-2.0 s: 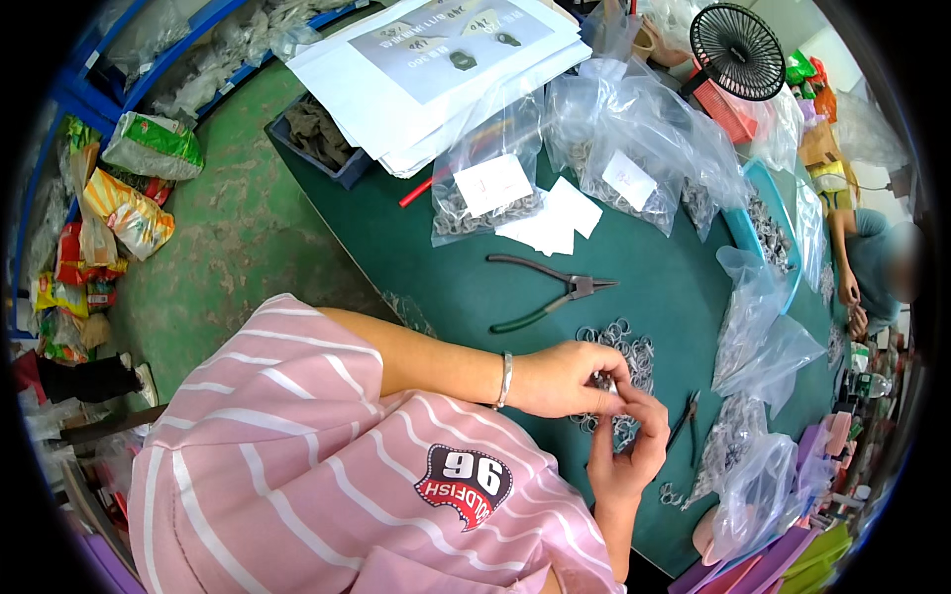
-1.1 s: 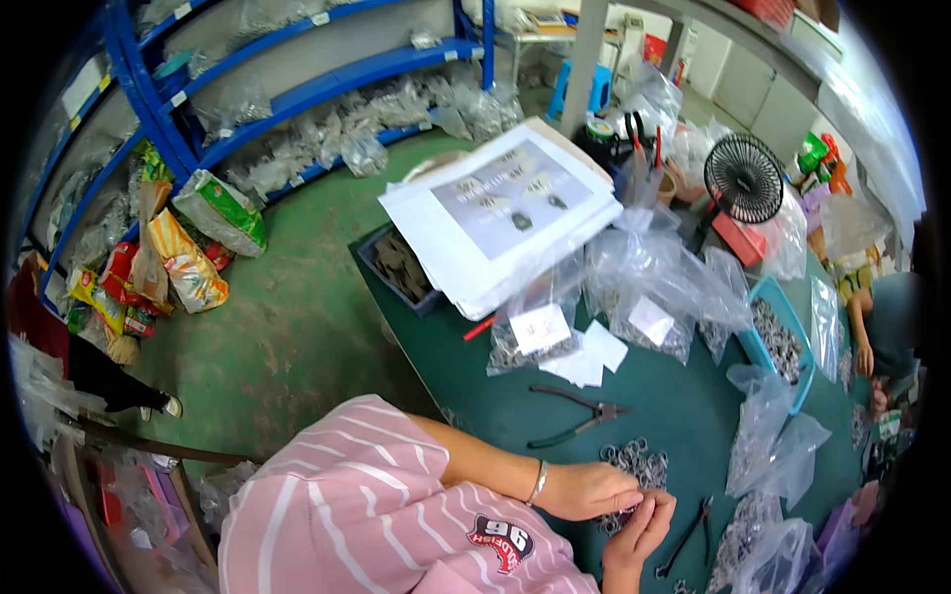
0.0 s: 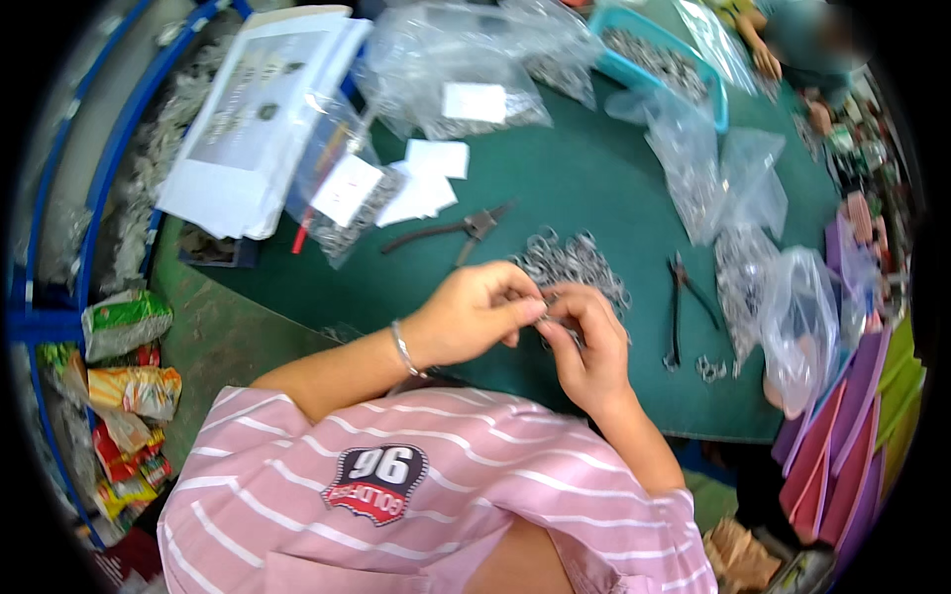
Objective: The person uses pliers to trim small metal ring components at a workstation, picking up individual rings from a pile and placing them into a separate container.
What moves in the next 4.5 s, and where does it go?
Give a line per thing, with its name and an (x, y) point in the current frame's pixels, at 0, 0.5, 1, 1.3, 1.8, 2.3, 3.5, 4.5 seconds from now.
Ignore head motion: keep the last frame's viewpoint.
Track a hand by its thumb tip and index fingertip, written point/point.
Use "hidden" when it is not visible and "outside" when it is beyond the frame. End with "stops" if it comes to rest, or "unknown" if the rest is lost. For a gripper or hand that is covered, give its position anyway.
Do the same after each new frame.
tangled cluster of metal rings: (548, 307) (547, 327) (553, 326) (536, 332) (545, 328) (546, 314) (529, 298) (606, 368)
left hand: (537, 305)/(536, 304) (538, 311)/(530, 314) (542, 334)/(548, 311) (530, 351)/(542, 314) (530, 341)/(534, 308) (535, 317)/(521, 315) (525, 278)/(511, 295) (607, 344)/(575, 351)
right hand: (546, 322)/(556, 310) (545, 335)/(556, 315) (556, 339)/(562, 317) (554, 327)/(553, 320) (545, 346)/(554, 317) (532, 322)/(548, 310) (536, 312)/(546, 312) (606, 392)/(607, 379)

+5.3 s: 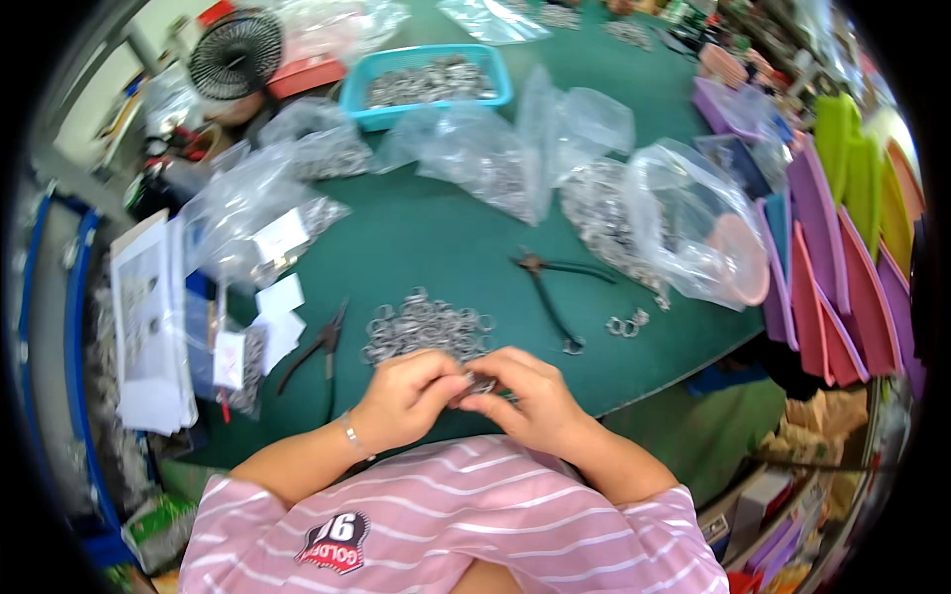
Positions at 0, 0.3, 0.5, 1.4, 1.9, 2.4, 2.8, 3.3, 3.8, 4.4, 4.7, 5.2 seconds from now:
tangled cluster of metal rings: (475, 383) (472, 379) (470, 366) (451, 355) (465, 369) (428, 368) (429, 368) (408, 365) (419, 381) (412, 378) (412, 375) (396, 380)
green-handled cutting pliers: (551, 279) (551, 279) (551, 279) (551, 279) (551, 279) (551, 279) (561, 263) (521, 357) (486, 388) (475, 390) (472, 384) (458, 394)
left hand: (463, 383)/(457, 388) (459, 371)/(451, 376) (457, 364)/(444, 361) (452, 368)/(453, 340) (457, 385)/(450, 374) (428, 386)/(432, 352) (423, 385)/(426, 348) (407, 379)/(402, 338) (407, 389)/(415, 347) (401, 387)/(412, 339) (403, 384)/(414, 340) (371, 351)/(411, 356)
right hand: (470, 398)/(474, 370) (460, 391)/(466, 365) (460, 380)/(466, 355) (472, 361)/(474, 353) (480, 370)/(475, 367) (573, 349)/(599, 264) (594, 310)/(595, 255) (525, 417)/(495, 379) (508, 418)/(480, 370) (502, 416)/(478, 375) (495, 405)/(477, 358) (476, 420)/(460, 377)

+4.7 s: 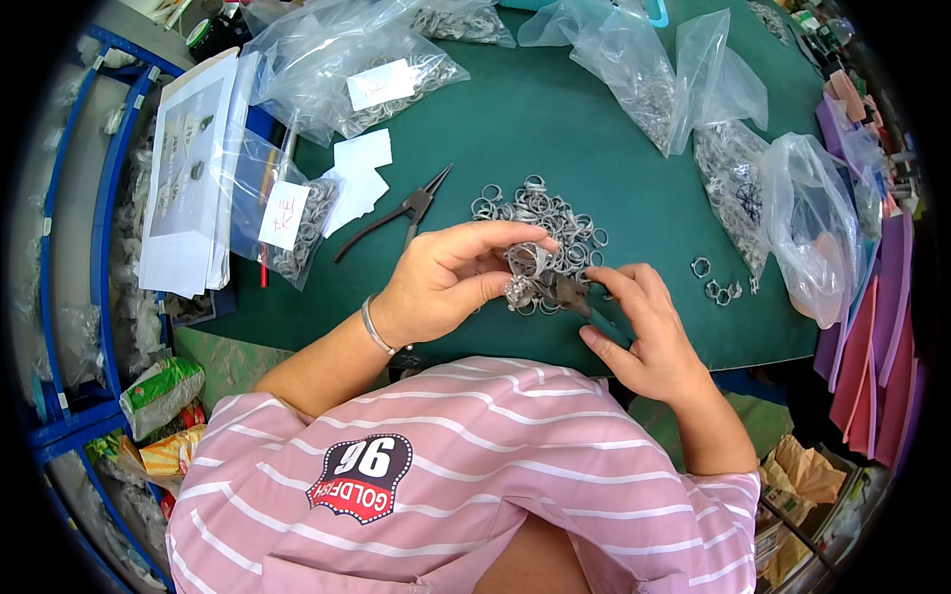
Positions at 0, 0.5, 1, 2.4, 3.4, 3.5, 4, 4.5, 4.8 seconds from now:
tangled cluster of metal rings: (525, 273) (508, 275) (499, 273) (526, 246) (516, 233) (506, 226) (518, 244) (512, 250) (523, 267)
green-handled cutting pliers: (585, 303) (566, 310) (544, 313) (588, 263) (586, 282) (587, 281) (574, 282) (573, 296) (575, 292)
left hand: (508, 282)/(542, 232) (490, 232)/(530, 251) (482, 198)/(509, 266) (500, 213)/(529, 246) (511, 224)/(506, 220) (513, 225)/(507, 217) (512, 220)/(500, 225) (506, 235)/(499, 231) (512, 246)/(503, 244)
right hand: (592, 332)/(595, 275) (570, 344)/(569, 290) (551, 363)/(525, 331) (634, 290)/(611, 233) (587, 334)/(581, 281) (586, 333)/(580, 282) (601, 329)/(592, 272) (597, 353)/(571, 304) (630, 335)/(601, 275)

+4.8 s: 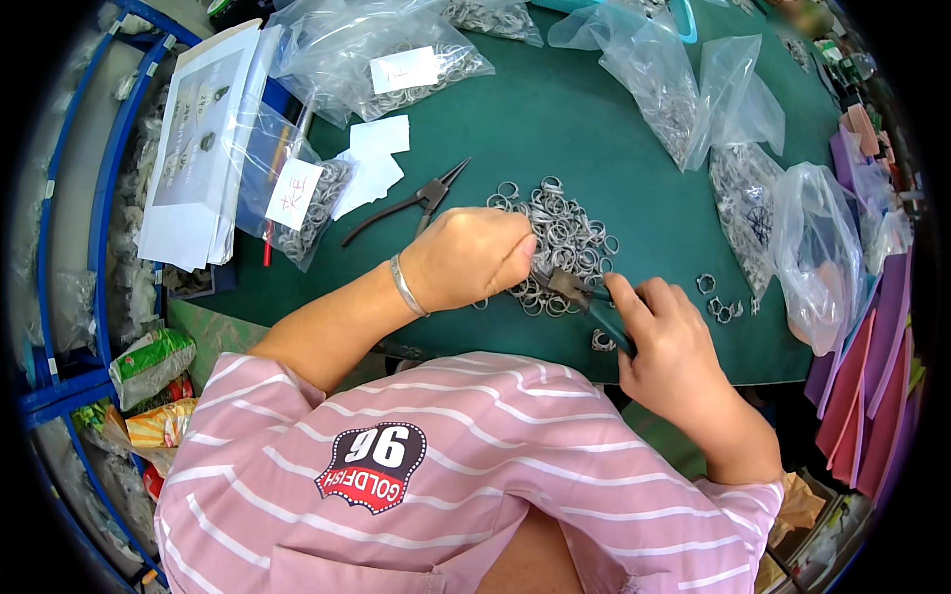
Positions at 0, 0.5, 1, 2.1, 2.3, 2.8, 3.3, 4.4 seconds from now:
tangled cluster of metal rings: (535, 267) (543, 289) (541, 288) (537, 261) (535, 264) (543, 237) (549, 236) (573, 268)
green-handled cutting pliers: (585, 297) (597, 316) (604, 327) (603, 285) (604, 286) (621, 273) (629, 256) (628, 297)
left hand: (526, 246)/(516, 243) (528, 275)/(520, 270) (536, 274)/(529, 267) (538, 226)/(517, 248) (539, 230)/(527, 258) (527, 203)/(544, 211) (531, 219)/(552, 212) (553, 282)/(563, 252)
right hand: (633, 343)/(611, 282) (648, 355)/(614, 307) (650, 380)/(606, 349) (656, 310)/(636, 260) (661, 304)/(639, 259) (659, 326)/(648, 249) (620, 308)/(631, 245) (574, 278)/(610, 244)

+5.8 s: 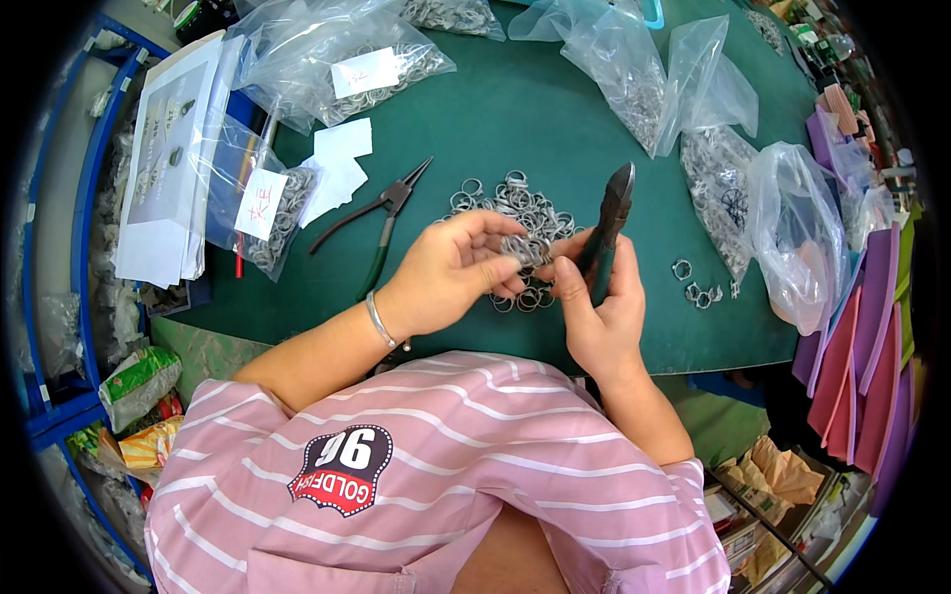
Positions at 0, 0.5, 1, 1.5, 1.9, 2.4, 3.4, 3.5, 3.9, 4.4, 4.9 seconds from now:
tangled cluster of metal rings: (528, 251) (502, 250) (498, 271) (496, 270) (485, 249) (488, 267) (482, 268) (482, 268) (483, 275) (484, 269) (492, 255)
green-handled cutting pliers: (605, 238) (577, 277) (567, 294) (569, 296) (566, 294) (549, 311) (551, 291) (551, 291) (546, 292) (546, 289) (551, 283)
left hand: (511, 265)/(521, 234) (492, 238)/(503, 230) (498, 276)/(498, 256) (500, 288)/(496, 258) (487, 280)/(467, 239) (498, 300)/(494, 235) (500, 304)/(475, 248) (502, 305)/(472, 249) (504, 315)/(468, 261) (505, 313)/(468, 260) (502, 283)/(480, 245)
right hand: (560, 268)/(580, 243) (612, 312)/(588, 243) (614, 314)/(577, 265) (615, 326)/(582, 267) (587, 337)/(565, 264) (574, 357)/(541, 287) (583, 331)/(565, 255) (580, 331)/(565, 254) (566, 333)/(556, 252) (572, 328)/(552, 256) (574, 322)/(559, 253)

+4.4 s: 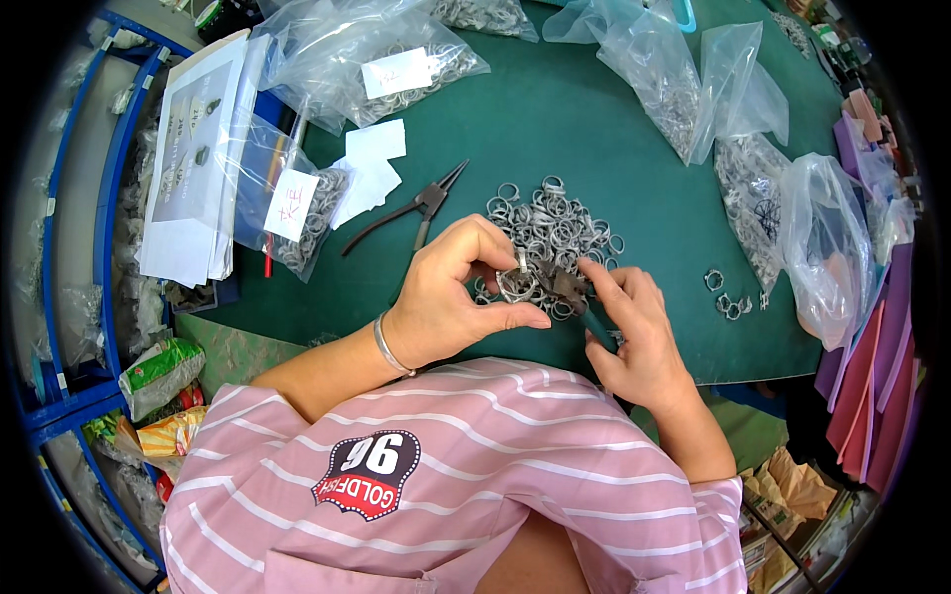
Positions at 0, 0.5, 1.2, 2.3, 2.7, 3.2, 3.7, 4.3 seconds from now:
tangled cluster of metal rings: (520, 278) (529, 264) (527, 276) (524, 308) (522, 315) (525, 294) (542, 308) (557, 305)
green-handled cutting pliers: (581, 298) (586, 293) (584, 297) (590, 312) (586, 325) (613, 297) (675, 227) (675, 227)
left hand: (540, 323)/(504, 268) (539, 293)/(516, 253) (543, 308)/(522, 271) (539, 346)/(508, 303) (538, 352)/(507, 313) (540, 332)/(513, 299) (554, 359)/(542, 307) (557, 327)/(563, 299)
right hand: (604, 337)/(587, 265) (607, 331)/(595, 263) (602, 333)/(590, 263) (619, 334)/(600, 271) (615, 356)/(588, 289) (638, 332)/(615, 264) (569, 326)/(566, 259) (579, 323)/(576, 284)

